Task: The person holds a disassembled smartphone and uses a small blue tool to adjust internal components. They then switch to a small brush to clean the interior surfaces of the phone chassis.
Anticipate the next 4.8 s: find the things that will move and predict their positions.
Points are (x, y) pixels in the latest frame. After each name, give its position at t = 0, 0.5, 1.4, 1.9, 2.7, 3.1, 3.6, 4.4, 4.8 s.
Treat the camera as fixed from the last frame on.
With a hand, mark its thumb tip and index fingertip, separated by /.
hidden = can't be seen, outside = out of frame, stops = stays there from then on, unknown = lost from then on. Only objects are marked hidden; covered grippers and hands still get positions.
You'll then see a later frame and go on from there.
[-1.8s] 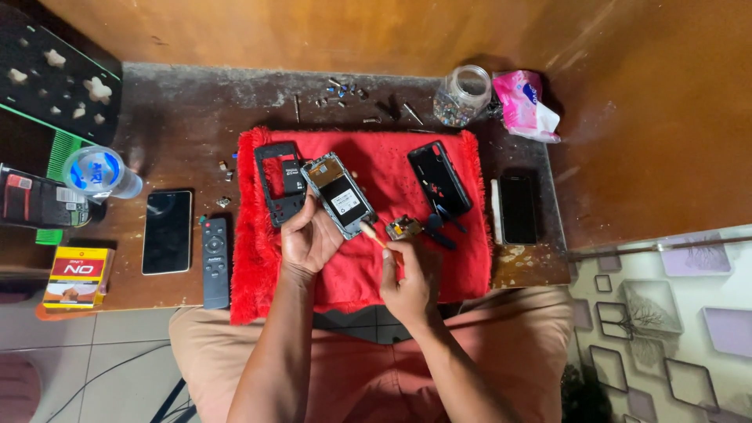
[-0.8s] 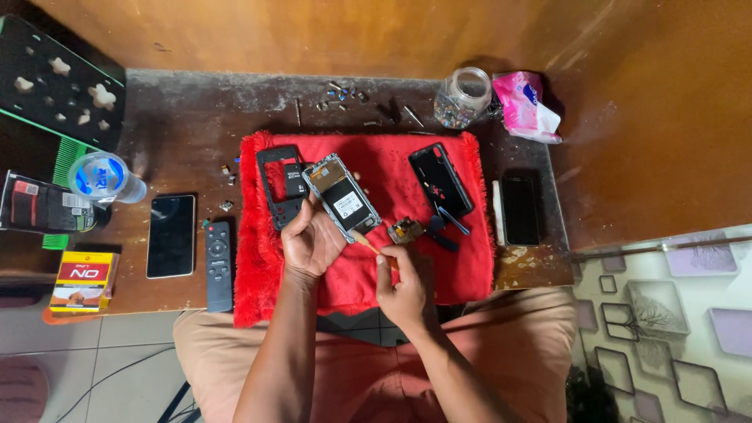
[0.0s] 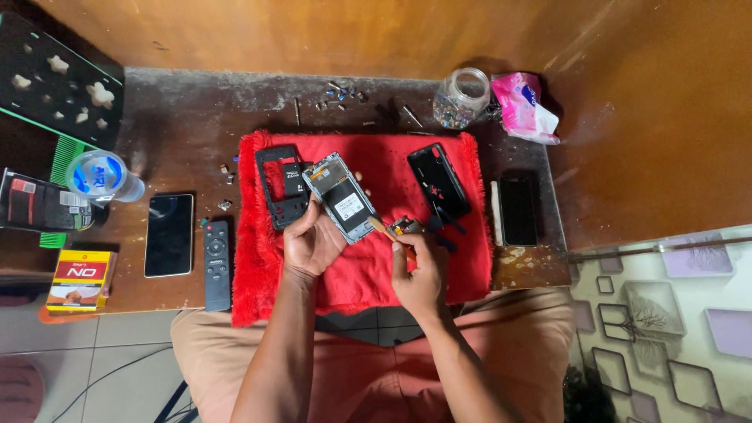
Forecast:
disassembled smartphone chassis: (341, 197) (346, 202) (353, 209) (355, 211) (358, 213) (360, 213) (362, 214) (363, 212) (361, 207)
orange toothbrush: (395, 240) (413, 226) (393, 189) (399, 189) (396, 183) (397, 185) (379, 237) (373, 259) (372, 249)
left hand: (316, 203)/(322, 173) (323, 205)/(330, 171) (345, 214)/(348, 174) (350, 220)/(352, 174) (352, 227)/(354, 180) (346, 223)/(356, 180) (326, 198)/(361, 182) (295, 194)/(361, 176) (288, 196)/(358, 176)
right hand: (396, 243)/(395, 242) (414, 228)/(414, 223) (396, 191)/(393, 190) (400, 192)/(397, 190) (400, 187)/(398, 185) (398, 189)/(398, 186) (379, 239)/(376, 238) (376, 258)/(381, 258) (376, 248)/(379, 250)

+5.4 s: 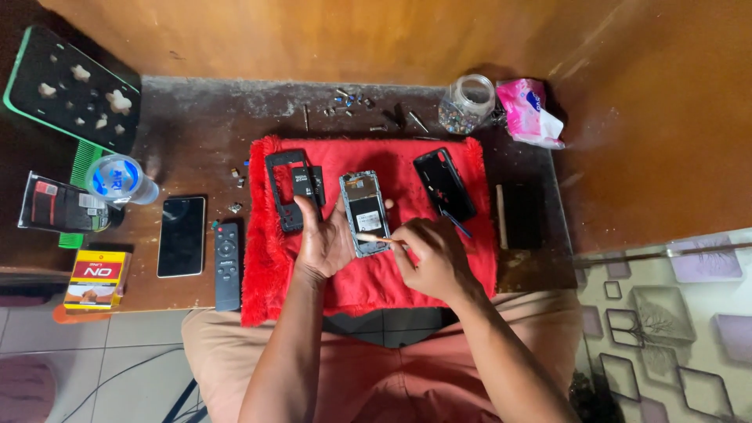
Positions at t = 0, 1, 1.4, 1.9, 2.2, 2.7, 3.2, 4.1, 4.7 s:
disassembled smartphone chassis: (365, 213) (353, 204) stops
orange toothbrush: (389, 241) (385, 257) (388, 254) (397, 247) (386, 253) (383, 258) (383, 260) (390, 256) (401, 248)
left hand: (292, 201)/(360, 179) (274, 205)/(339, 173) (266, 209)/(331, 170) (264, 210)/(332, 169) (265, 211)/(335, 170) (261, 209)/(334, 170) (320, 214)/(332, 184) (341, 233)/(334, 180) (340, 234)/(340, 181)
right hand: (393, 243)/(395, 247) (389, 260)/(387, 260) (388, 256)/(389, 253) (402, 250)/(402, 249) (386, 252)/(386, 252) (383, 262)/(382, 260) (385, 261)/(386, 257) (389, 254)/(391, 251) (404, 248)/(404, 244)

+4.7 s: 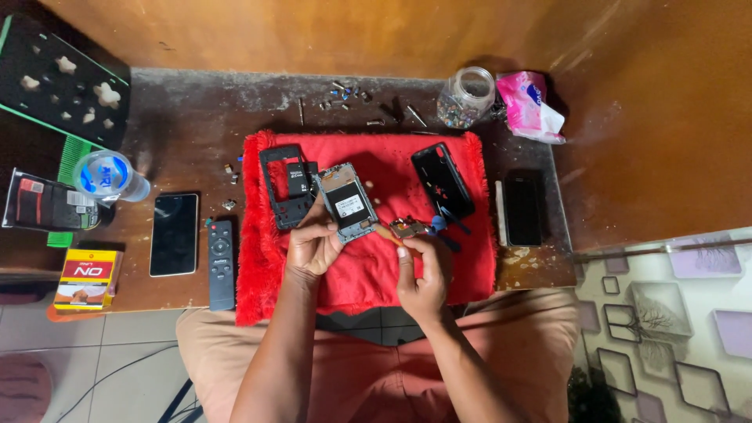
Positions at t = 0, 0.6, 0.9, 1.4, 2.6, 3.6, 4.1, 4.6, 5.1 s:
disassembled smartphone chassis: (348, 202) (349, 215) (354, 218) (354, 223) (352, 224) (354, 226) (361, 227) stops
orange toothbrush: (398, 243) (391, 251) (403, 221) (416, 196) (385, 248) (416, 206) (419, 212) (425, 211) (417, 221)
left hand: (337, 230)/(337, 175) (350, 222)/(344, 180) (354, 230)/(351, 185) (352, 232)/(354, 187) (351, 230)/(352, 185) (354, 236)/(356, 188) (363, 241)/(359, 180) stops
right hand: (402, 244)/(402, 240) (397, 251)/(396, 248) (403, 223)/(401, 220) (420, 199)/(418, 195) (392, 247)/(390, 244) (417, 209)/(418, 207) (422, 216)/(421, 214) (428, 214)/(426, 210) (421, 223)/(419, 220)

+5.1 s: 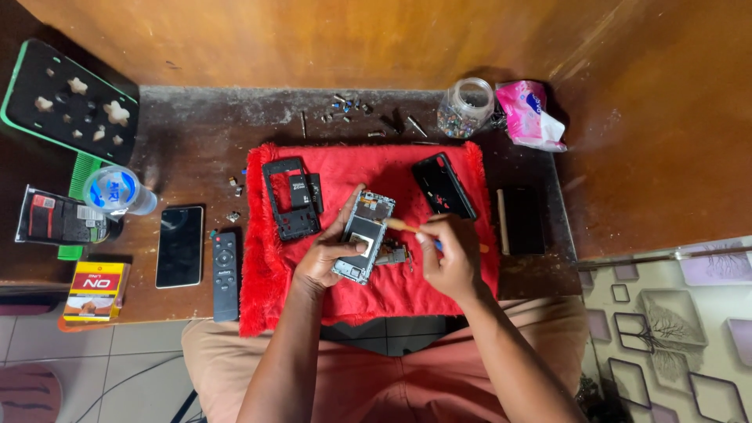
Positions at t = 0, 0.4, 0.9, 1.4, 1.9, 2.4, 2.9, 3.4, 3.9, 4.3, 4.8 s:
orange toothbrush: (416, 231) (424, 215) (407, 229) (412, 230) (407, 237) (412, 239) (420, 232) (425, 223) (436, 207) (434, 211) (431, 218)
right hand: (420, 233)/(418, 231) (428, 219)/(427, 216) (409, 232)/(409, 228) (414, 234)/(413, 230) (411, 239)/(408, 238) (416, 241)/(416, 239) (425, 233)/(423, 231) (428, 225)/(427, 222) (440, 207)/(439, 206) (438, 212)/(436, 211) (433, 220)/(431, 218)

